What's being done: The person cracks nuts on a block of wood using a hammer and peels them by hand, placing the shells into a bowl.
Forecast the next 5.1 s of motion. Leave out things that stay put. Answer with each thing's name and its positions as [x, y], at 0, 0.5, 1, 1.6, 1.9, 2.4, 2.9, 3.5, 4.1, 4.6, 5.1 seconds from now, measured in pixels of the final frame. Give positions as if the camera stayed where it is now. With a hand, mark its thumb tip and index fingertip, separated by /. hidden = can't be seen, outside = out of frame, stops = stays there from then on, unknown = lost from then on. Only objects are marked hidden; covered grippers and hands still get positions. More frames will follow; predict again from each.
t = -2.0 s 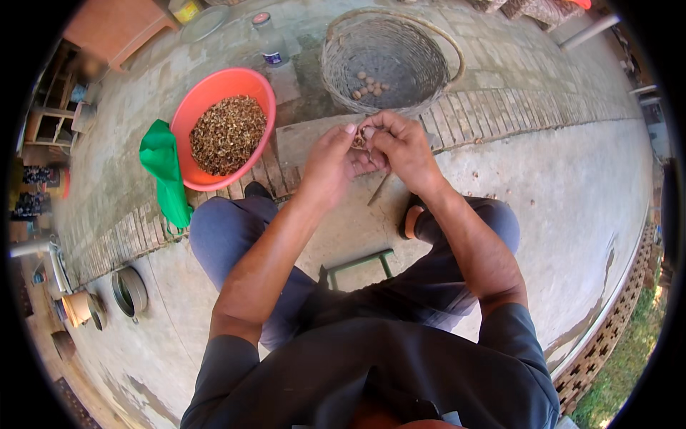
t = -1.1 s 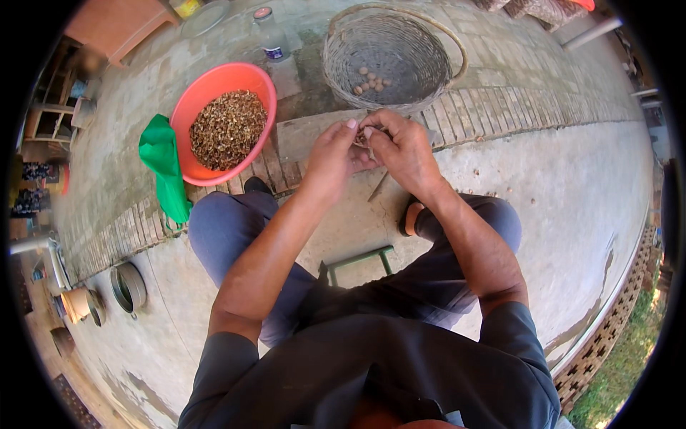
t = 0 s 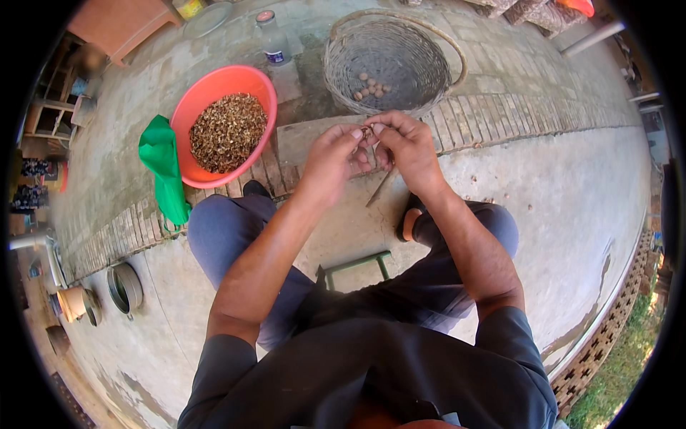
cracked walnut: [368, 134] [363, 129] [350, 131] [353, 130] [355, 131] [352, 132] [351, 131] [352, 142] [350, 147] [334, 145] [331, 150]
left hand: [357, 132]/[364, 133] [354, 131]/[359, 127] [345, 130]/[349, 127] [345, 129]/[349, 124] [345, 129]/[353, 124] [341, 128]/[352, 124] [343, 130]/[354, 126] [346, 131]/[359, 128] [341, 134]/[354, 128] [323, 132]/[341, 126] [312, 128]/[337, 122]
right hand: [379, 128]/[368, 127] [378, 121]/[369, 122] [313, 56]/[309, 61] [357, 126]/[356, 124] [361, 126]/[358, 125] [365, 126]/[361, 126] [453, 140]/[449, 143] [477, 155]/[476, 148] [367, 141]/[353, 131] [294, 86]/[287, 79] [342, 151]/[333, 140]

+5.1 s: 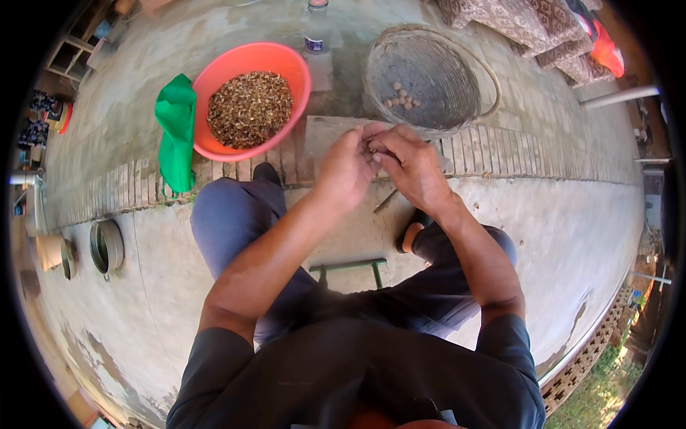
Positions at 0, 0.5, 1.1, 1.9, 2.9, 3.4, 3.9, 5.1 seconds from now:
cracked walnut: [371, 153] [383, 147] [388, 148] [390, 157] [379, 156] [385, 166] hidden hidden
left hand: [357, 127]/[380, 127] [378, 137]/[392, 131] [381, 142]/[389, 137] [387, 152]/[396, 149] [377, 155]/[388, 146] [379, 164]/[391, 157] [405, 170]/[406, 157] [383, 138]/[386, 129]
right hand: [383, 157]/[378, 145] [394, 150]/[390, 145] [397, 150]/[393, 146] [399, 156]/[395, 156] [418, 147]/[413, 149] [398, 116]/[389, 118] [408, 153]/[381, 162] [484, 205]/[485, 214]

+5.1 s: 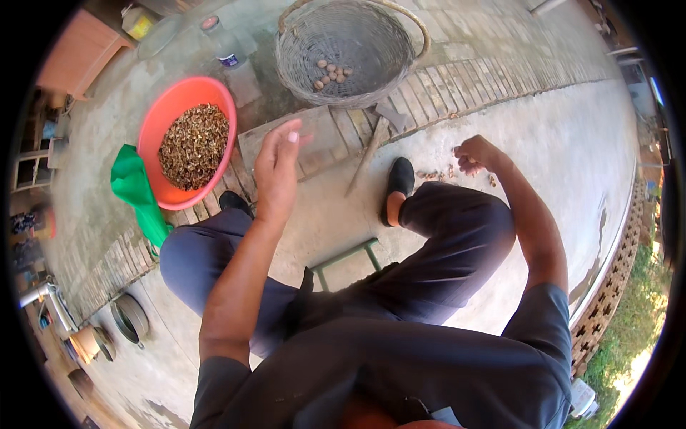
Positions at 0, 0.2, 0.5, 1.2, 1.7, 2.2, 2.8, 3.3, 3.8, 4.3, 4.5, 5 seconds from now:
round light-brown walnut: hidden hidden hidden hidden [359, 66] [303, 87] [240, 107] [275, 115] [283, 136] [280, 149] [282, 153] [294, 152]
left hand: [297, 133]/[302, 120] [297, 144]/[297, 130] [296, 129]/[292, 111] [298, 131]/[298, 115] [332, 137]/[333, 123] [251, 86]/[285, 86] [225, 106]/[243, 90] [262, 113]/[271, 102] [282, 136]/[281, 124] [286, 150]/[282, 137] [286, 154]/[281, 142] [297, 159]/[293, 143]
right hand: [457, 151]/[463, 160] [467, 150]/[474, 149] [410, 104]/[410, 100] [352, 80]/[350, 75] [357, 67]/[356, 63] [308, 96]/[302, 76] [259, 125]/[263, 107] [314, 137]/[315, 138] [488, 133]/[489, 139] [429, 131]/[431, 132] [393, 137]/[398, 145] [372, 146]/[375, 150]

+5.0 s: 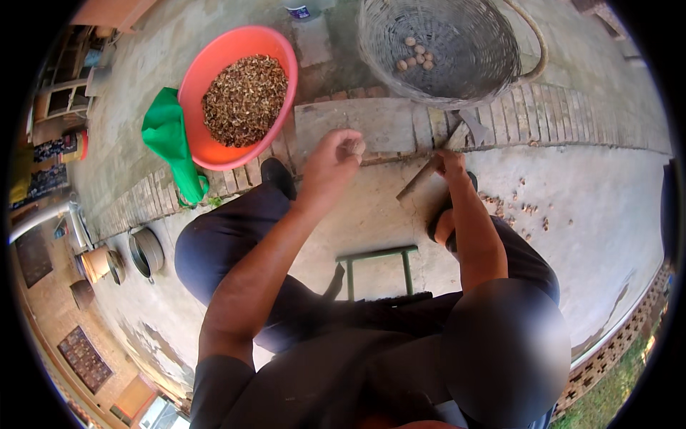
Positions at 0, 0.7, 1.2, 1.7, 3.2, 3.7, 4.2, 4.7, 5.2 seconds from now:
round light-brown walnut: [356, 147] [381, 132] stops
wooden-handled hatchet hammer: [450, 148] [484, 165] [423, 173] [406, 170] stops
left hand: [358, 156]/[358, 135] [384, 141]/[381, 122] [386, 143]/[380, 127] stops
right hand: [440, 146]/[441, 150] [479, 156]/[478, 158] [423, 183]/[431, 184] [406, 186]/[417, 176] [404, 189]/[416, 180] [402, 191]/[415, 180] [407, 186]/[419, 177] stops

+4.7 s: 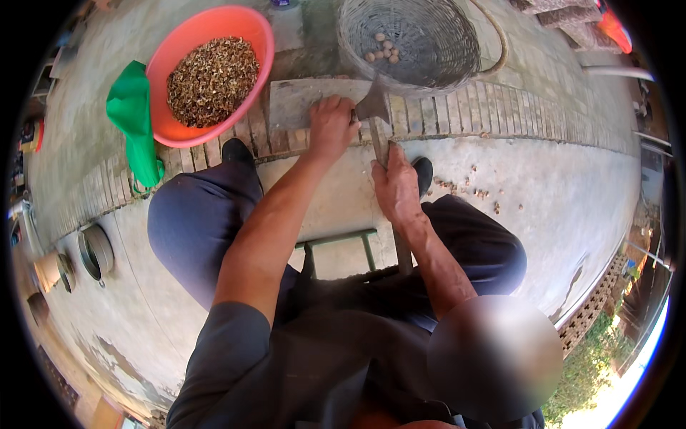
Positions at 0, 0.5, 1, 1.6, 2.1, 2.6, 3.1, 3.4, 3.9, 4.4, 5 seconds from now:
wooden-handled hatchet hammer: [381, 142] [379, 142] [380, 140] [385, 141] [396, 141] [386, 142] [385, 142] [381, 143] [384, 143] [393, 143] [413, 153]
right hand: [376, 161]/[386, 152] [374, 163]/[384, 150] [377, 160]/[386, 148] [378, 159]/[389, 154] [387, 156]/[396, 157] [377, 157]/[387, 154] [377, 158]/[387, 155] [376, 159]/[386, 155] [377, 158]/[387, 154] [382, 158]/[390, 154] [409, 147]/[408, 152]

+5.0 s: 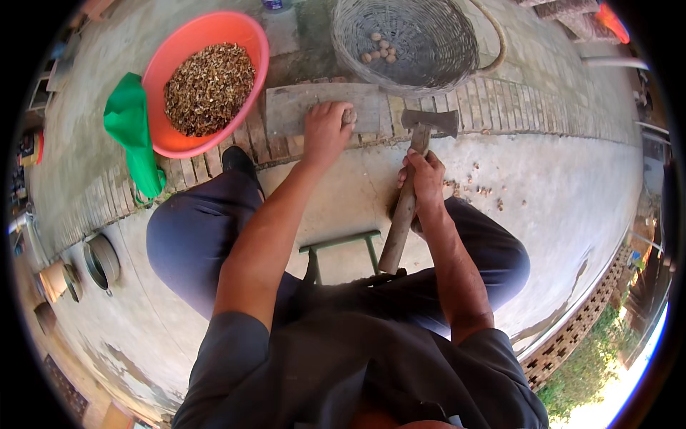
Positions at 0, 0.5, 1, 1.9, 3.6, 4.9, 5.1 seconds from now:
round light-brown walnut: [348, 116] [346, 110] [362, 106] [391, 109] [395, 125] [397, 128] [399, 130]
wooden-handled hatchet hammer: [416, 156] [433, 139] [419, 131] [475, 147] stops
left hand: [352, 125]/[352, 107] [345, 120]/[346, 99] [363, 114]/[366, 94] [379, 121]/[406, 91] [385, 137]/[396, 110] [388, 141]/[403, 117] [390, 142]/[404, 118]
right hand: [412, 150]/[411, 155] [437, 116]/[433, 119] [422, 118]/[419, 123] [407, 117]/[402, 107] [411, 138]/[413, 117] stops

